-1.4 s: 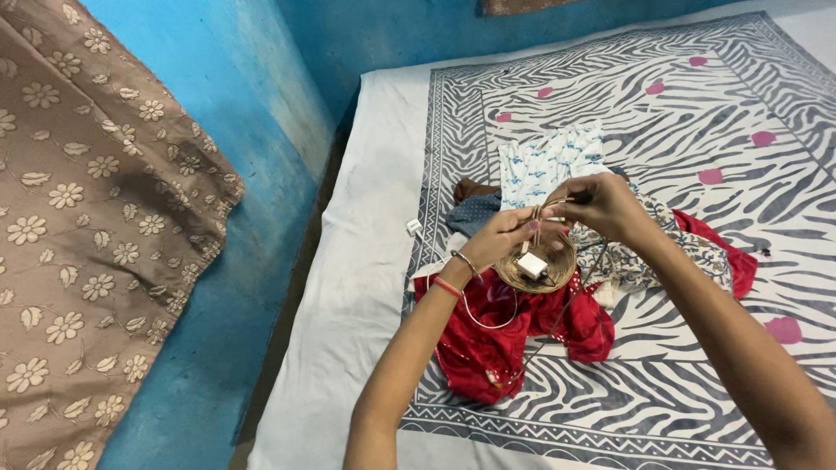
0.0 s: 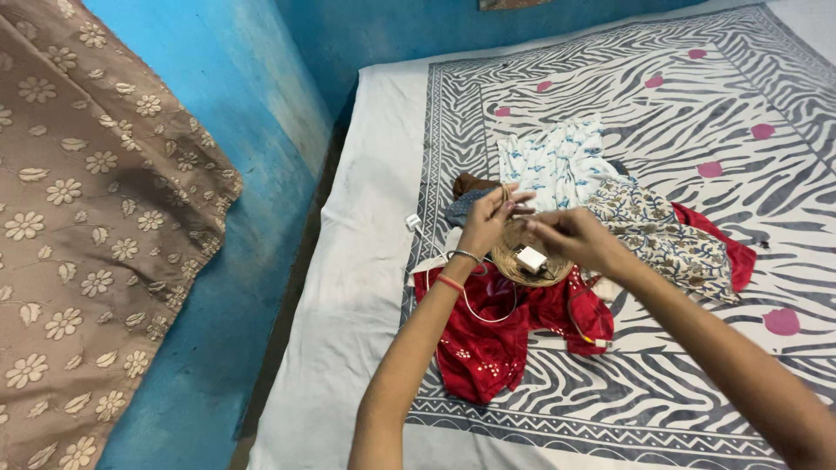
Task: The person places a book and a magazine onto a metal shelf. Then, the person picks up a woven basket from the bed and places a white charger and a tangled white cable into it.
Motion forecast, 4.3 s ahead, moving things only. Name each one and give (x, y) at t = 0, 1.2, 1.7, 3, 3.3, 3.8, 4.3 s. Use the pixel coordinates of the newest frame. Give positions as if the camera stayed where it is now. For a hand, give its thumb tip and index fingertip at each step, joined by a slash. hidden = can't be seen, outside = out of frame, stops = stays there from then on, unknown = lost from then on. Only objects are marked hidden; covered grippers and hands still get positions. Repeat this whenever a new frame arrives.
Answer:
beige cable with yellow plugs: (509, 209) (507, 213) (505, 219) (497, 215) (519, 221) (519, 223) (510, 216)
left hand: (512, 201)/(520, 183) (498, 189)/(507, 179) (505, 219)/(518, 208) (499, 208)/(511, 202) (518, 229)/(533, 221) (518, 223)/(535, 212) (508, 211)/(519, 199)
right hand: (532, 230)/(527, 243) (531, 251)/(516, 256) (538, 216)/(528, 220) (528, 253)/(522, 248) (541, 207)/(537, 210) (537, 226)/(527, 232) (529, 250)/(526, 265)

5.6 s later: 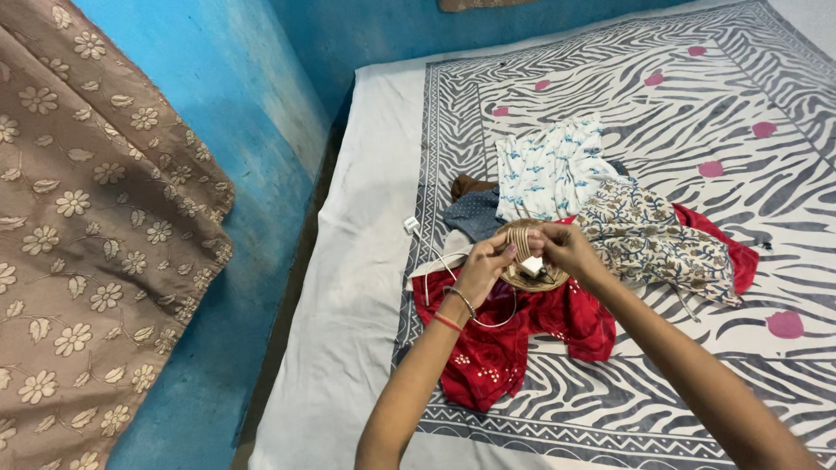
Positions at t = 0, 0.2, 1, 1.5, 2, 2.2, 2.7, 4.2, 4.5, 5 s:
beige cable with yellow plugs: (519, 242) (515, 239) (520, 260) (513, 267) (519, 262) (515, 253) (522, 248) (515, 238) (513, 223) (500, 240)
white power adapter: (532, 265) (532, 265) (532, 265) (532, 265) (532, 265) (532, 265) (532, 265) (534, 241) (524, 255) (518, 265)
left hand: (519, 247)/(533, 236) (513, 238)/(525, 227) (517, 264)/(529, 256) (514, 268)/(532, 265) (519, 259)/(523, 254) (529, 265)/(503, 245) (531, 269)/(509, 245) (510, 283)/(511, 287) (518, 292)/(509, 267) (509, 302)/(499, 285)
right hand: (535, 240)/(526, 244) (530, 253)/(523, 255) (534, 257)/(534, 251) (523, 261)/(504, 234) (522, 262)/(508, 248) (522, 255)/(513, 239) (534, 251)/(527, 241) (538, 276)/(548, 246) (527, 286)/(530, 256) (522, 293)/(523, 264)

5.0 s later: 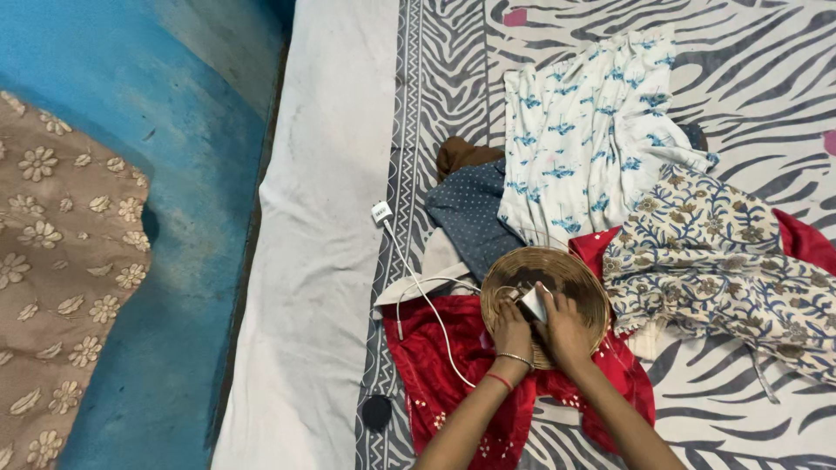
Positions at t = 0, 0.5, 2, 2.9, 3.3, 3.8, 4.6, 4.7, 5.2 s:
beige cable with yellow plugs: (511, 298) (508, 290) (536, 328) stops
white charger with white cable: (381, 211) (381, 211) (381, 211) (381, 211) (387, 212) (392, 229) (455, 313) (465, 324) (465, 319)
black rounded case: (376, 413) (376, 413) (505, 286) (565, 285) stops
left hand: (518, 318)/(505, 294) (517, 320)/(512, 289) (492, 320)/(474, 283) (455, 307)/(450, 297) (469, 310)/(436, 311) (483, 319)/(485, 311) (447, 289)/(440, 273) (460, 294)/(456, 287) (493, 351)/(470, 318)
right hand: (538, 326)/(541, 284) (533, 307)/(543, 273) (510, 288)/(523, 271) (509, 302)/(501, 293) (468, 307)/(474, 295) (471, 294)/(467, 313) (449, 312)/(423, 309) (460, 317)/(431, 314) (620, 357)/(557, 338)

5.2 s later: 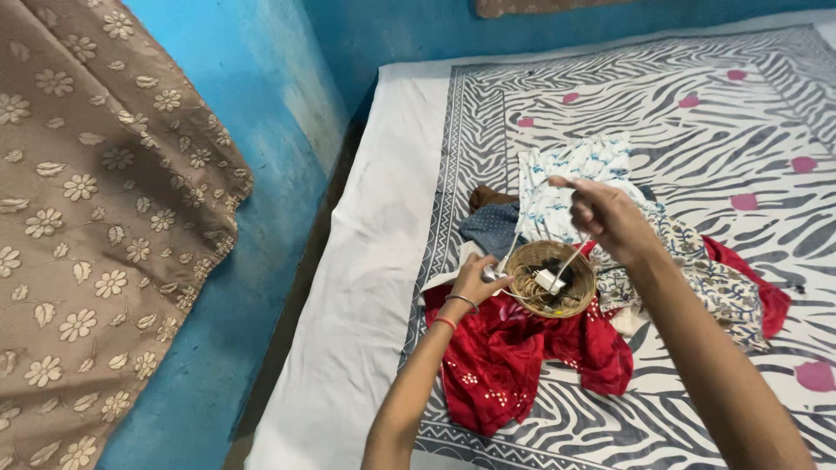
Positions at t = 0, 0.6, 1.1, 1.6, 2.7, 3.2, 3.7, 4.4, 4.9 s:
white charger with white cable: (491, 273) (544, 284) (552, 250) (532, 220) (546, 237) (550, 233) (515, 218) (514, 226) (528, 246)
left hand: (511, 281)/(497, 264) (538, 281)/(546, 264) (550, 251)/(552, 229) (533, 218)/(521, 199) (539, 237)/(534, 212) (534, 235)/(533, 215) (504, 219)/(498, 207) (505, 226)/(502, 209) (519, 237)/(516, 215)
right hand: (578, 185)/(553, 191) (587, 223)/(587, 179) (555, 246)/(544, 227) (541, 255)/(523, 257) (553, 214)/(553, 211) (555, 218)/(542, 214) (534, 249)/(519, 249) (525, 260)/(527, 255) (533, 249)/(540, 231)

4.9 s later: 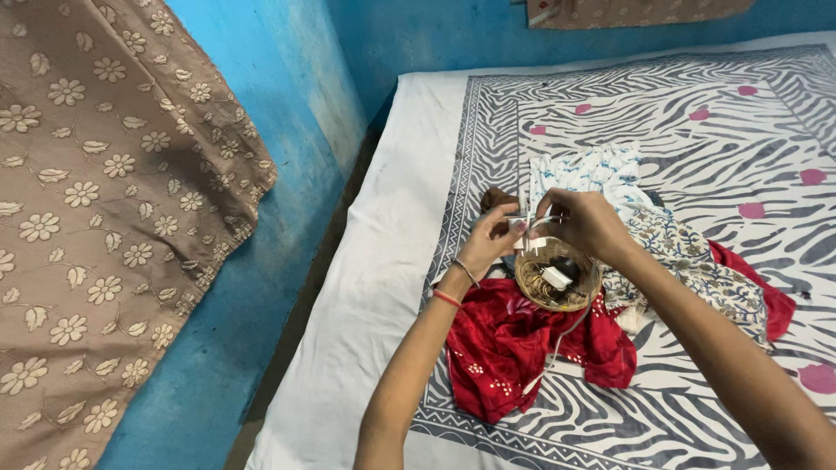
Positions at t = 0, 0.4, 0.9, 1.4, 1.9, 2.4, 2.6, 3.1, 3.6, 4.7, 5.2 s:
white charger with white cable: (533, 238) (538, 243) (539, 245) (529, 228) (519, 226) (513, 218) (509, 217) (515, 224) (534, 235) (532, 233) (519, 233)
left hand: (524, 227)/(522, 209) (529, 236)/(533, 218) (527, 241)/(534, 226) (517, 226)/(517, 214) (510, 223)/(509, 213) (508, 211)/(503, 202) (504, 212)/(499, 201) (518, 223)/(515, 205) (529, 233)/(529, 219) (516, 230)/(519, 219) (502, 225)/(506, 220)
right hand: (537, 238)/(544, 221) (546, 231)/(543, 219) (545, 226)/(543, 223) (542, 242)/(538, 246) (531, 255)/(525, 256) (525, 258)/(516, 255) (526, 256)/(521, 258) (535, 230)/(534, 233) (542, 226)/(542, 217) (543, 226)/(538, 234) (534, 255)/(530, 242)

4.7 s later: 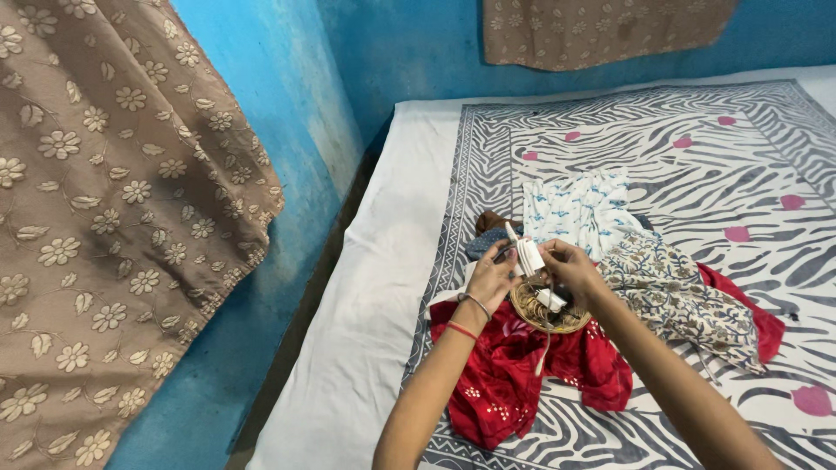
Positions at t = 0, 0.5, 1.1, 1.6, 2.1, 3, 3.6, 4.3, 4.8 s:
white charger with white cable: (528, 256) (515, 256) (515, 253) (515, 249) (523, 252) (540, 271) (585, 280) (556, 267) (580, 292)
left hand: (513, 253)/(515, 242) (499, 248)/(503, 243) (502, 245)/(501, 240) (507, 243)/(509, 233) (524, 249)/(522, 237) (535, 266)/(537, 251) (563, 269)/(577, 258) (538, 256)/(547, 249) (562, 281)/(572, 272)
right hand: (539, 250)/(533, 257) (530, 278)/(526, 265) (523, 292)/(519, 284) (529, 289)/(525, 285) (538, 268)/(543, 260) (545, 249)/(539, 238) (559, 223)/(552, 242) (577, 233)/(562, 251) (571, 192)/(569, 216)

